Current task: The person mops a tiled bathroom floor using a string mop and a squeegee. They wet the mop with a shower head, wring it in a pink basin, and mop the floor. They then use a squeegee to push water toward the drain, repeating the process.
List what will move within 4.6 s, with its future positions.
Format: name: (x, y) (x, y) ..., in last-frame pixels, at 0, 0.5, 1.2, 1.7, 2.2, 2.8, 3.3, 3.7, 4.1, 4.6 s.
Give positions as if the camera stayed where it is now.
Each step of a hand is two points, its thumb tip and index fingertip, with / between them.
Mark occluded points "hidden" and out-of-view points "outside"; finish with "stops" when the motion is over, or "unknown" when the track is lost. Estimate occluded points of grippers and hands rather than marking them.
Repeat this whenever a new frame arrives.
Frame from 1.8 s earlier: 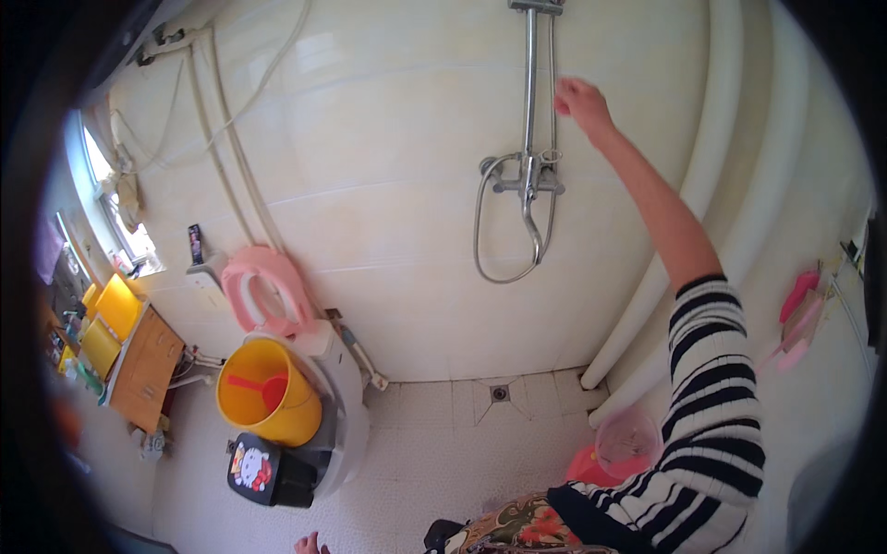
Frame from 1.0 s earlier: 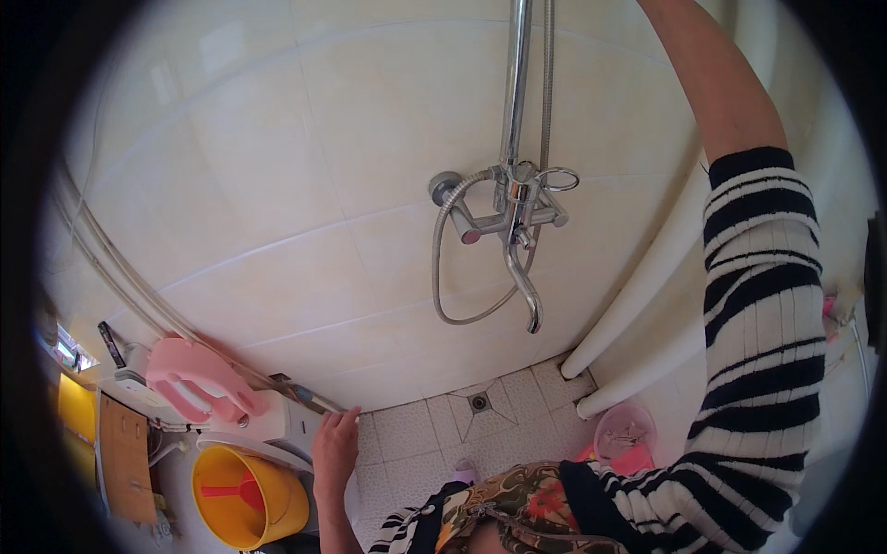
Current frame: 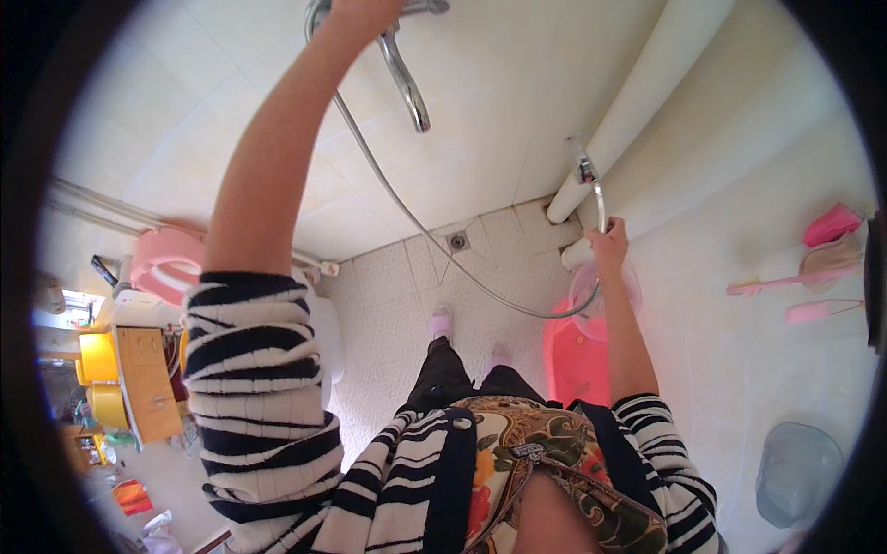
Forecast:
chrome handheld shower head: (589, 177) (551, 244) (440, 322) (340, 484) outside outside outside outside outside outside
left hand: outside outside (433, 548)/(430, 546) (531, 553)/(527, 551) outside (540, 539)/(539, 536) (534, 542)/(533, 538) (536, 545)/(534, 541) outside outside
right hand: (592, 224)/(607, 221) (532, 293)/(545, 299) (465, 366)/(479, 358) (384, 499)/(384, 486) outside outside outside outside outside outside

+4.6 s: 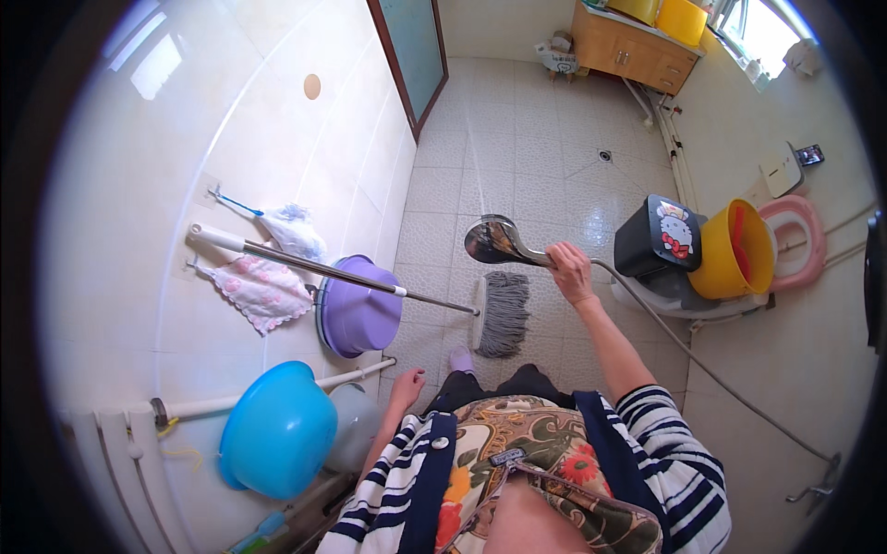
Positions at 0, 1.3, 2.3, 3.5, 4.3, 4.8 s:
chrome handheld shower head: (499, 242) (522, 237) (556, 214) (531, 219) (516, 298) (565, 366)
left hand: (424, 381)/(422, 372) (428, 374)/(428, 365) (424, 371)/(424, 362) (411, 383)/(413, 374) (422, 379)/(424, 370) (409, 415)/(411, 406)
right hand: (550, 259)/(552, 256) (569, 271)/(568, 264) (595, 258)/(594, 253) (556, 257)/(570, 251) (543, 333)/(554, 325) (586, 401)/(599, 399)

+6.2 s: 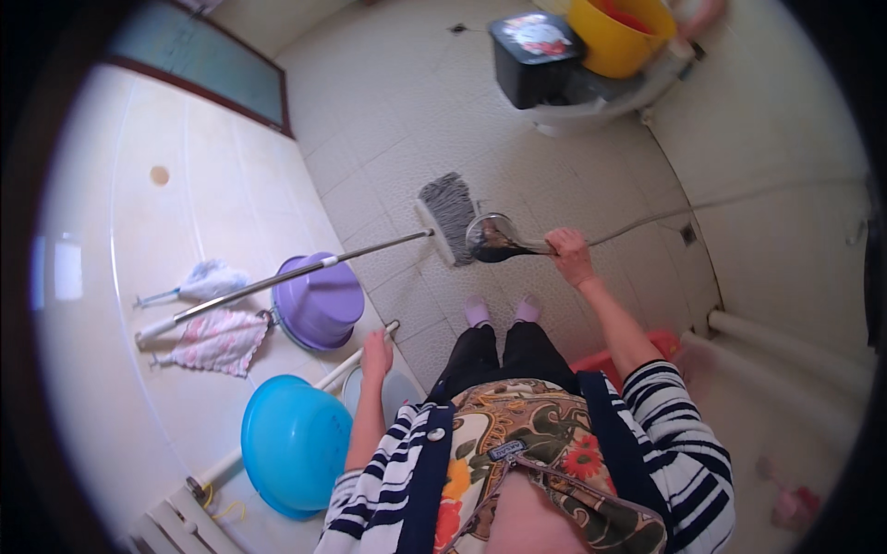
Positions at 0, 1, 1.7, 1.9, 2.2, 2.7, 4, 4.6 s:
chrome handheld shower head: (499, 240) (448, 134) (510, 144) (511, 201) (522, 283) (569, 377) (520, 292) (507, 187)
gray string mop with metal handle: (448, 217) (442, 219) (464, 224) (474, 239) (496, 263) (497, 262) (502, 269) (487, 250)
left hand: (389, 344)/(383, 329) (330, 282)/(330, 286) (575, 365)/(571, 366) (601, 367)/(596, 368) (635, 373)/(629, 374) (645, 381)/(641, 383) (638, 393)/(632, 394) (609, 409)/(598, 412)
right hand: (551, 246)/(552, 242) (476, 176)/(497, 171) (555, 181)/(568, 169) (565, 218)/(572, 203) (576, 278)/(577, 263) (608, 352)/(605, 338) (568, 284)/(571, 264) (560, 177)/(562, 171)

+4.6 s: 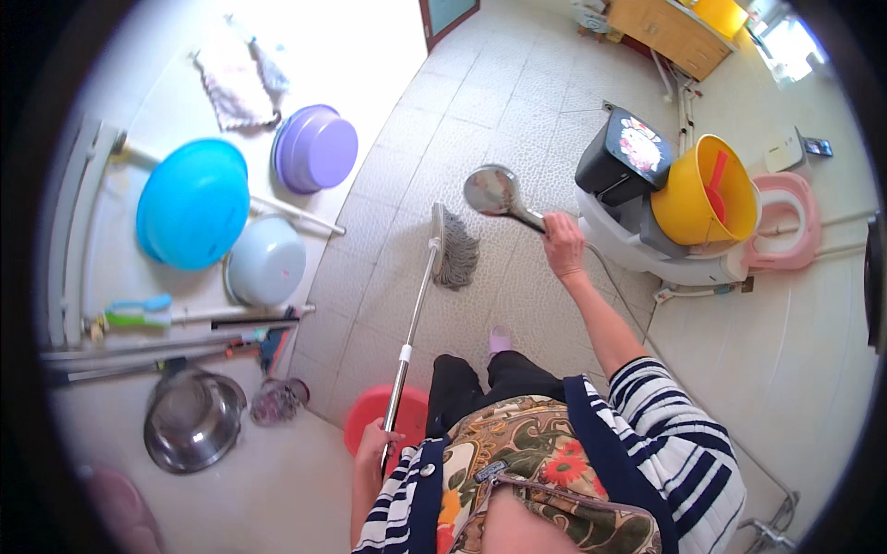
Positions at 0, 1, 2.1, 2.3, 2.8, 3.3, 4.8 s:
chrome handheld shower head: (499, 194) (457, 146) (511, 325) (536, 334) (532, 528) (503, 523) (631, 435)
gray string mop with metal handle: (452, 248) (432, 167) (441, 181) (439, 184) (439, 198) (442, 199) (473, 172)
left hand: (403, 437)/(393, 429) (307, 258)/(305, 257) (316, 143)/(311, 147) (315, 149)/(310, 152) (331, 148)/(328, 149) (338, 140)/(338, 137) (471, 101)/(468, 101)
right hand: (543, 228)/(548, 223) (480, 192)/(479, 186) (501, 381)/(505, 378) (522, 405)/(525, 402) (497, 497)/(489, 510) (476, 501)/(473, 513) (595, 431)/(590, 445)

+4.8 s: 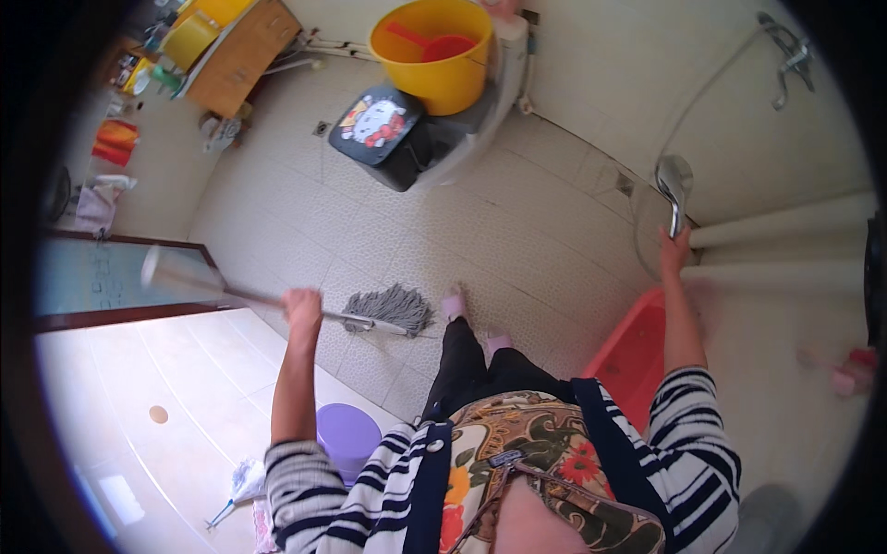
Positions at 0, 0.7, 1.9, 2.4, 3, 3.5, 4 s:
chrome handheld shower head: (675, 187) (683, 184) (740, 197) (749, 200) (749, 193) (748, 179) (739, 160)
gray string mop with metal handle: (387, 312) (377, 275) hidden hidden hidden (364, 321) (364, 321)
left hand: (310, 302)/(310, 305) (371, 191)/(367, 194) unknown
right hand: (664, 225)/(675, 231) (660, 219)/(671, 224) (721, 222)/(727, 232) (732, 222)/(737, 234) (734, 218)/(739, 228) (734, 208)/(741, 217) (731, 197)/(739, 204)

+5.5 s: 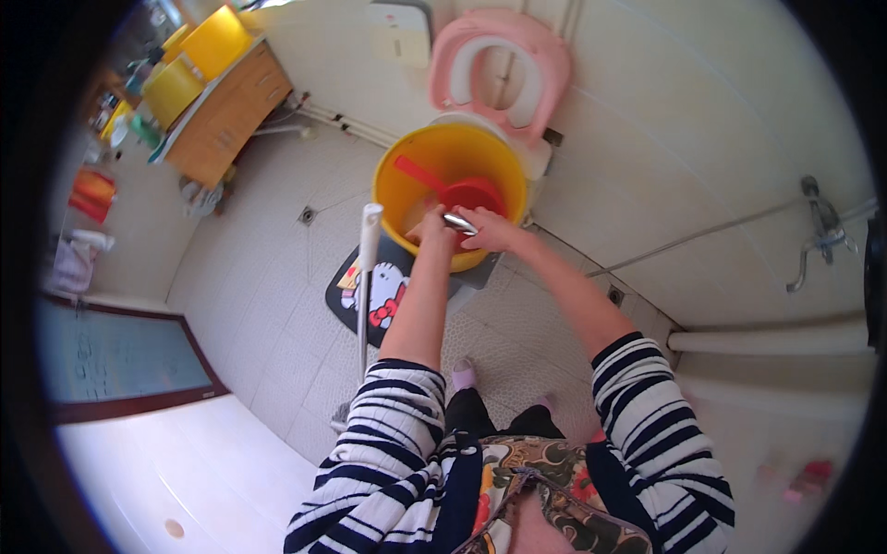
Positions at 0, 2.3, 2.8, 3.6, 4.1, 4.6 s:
chrome handheld shower head: (450, 222) (432, 237) (461, 245) (461, 245) hidden hidden
gray string mop with metal handle: (344, 415) (344, 415) (344, 415) (358, 485) (364, 486) (370, 465)
chrome faucet lever: (848, 229) hidden hidden (829, 268) hidden hidden
left hand: (439, 202)/(425, 213) (432, 224)/(429, 222) (398, 259)/(392, 250) (240, 453)/(252, 452) outside outside

